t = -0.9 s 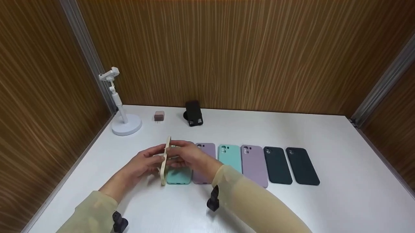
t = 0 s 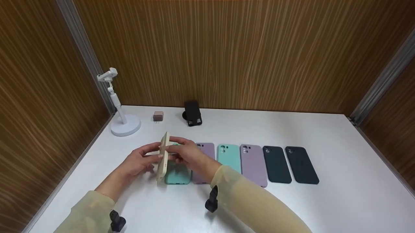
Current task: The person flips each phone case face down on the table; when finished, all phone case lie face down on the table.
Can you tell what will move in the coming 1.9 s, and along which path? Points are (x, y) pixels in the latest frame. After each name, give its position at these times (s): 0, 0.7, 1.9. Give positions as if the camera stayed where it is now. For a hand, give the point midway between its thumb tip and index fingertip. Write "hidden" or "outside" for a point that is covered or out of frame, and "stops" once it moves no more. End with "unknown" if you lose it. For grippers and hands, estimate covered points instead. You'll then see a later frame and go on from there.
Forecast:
cream phone case: (163, 157) (157, 156) (154, 161)
left hand: (167, 148) (159, 145) (155, 150)
right hand: (170, 141) (172, 145) (168, 154)

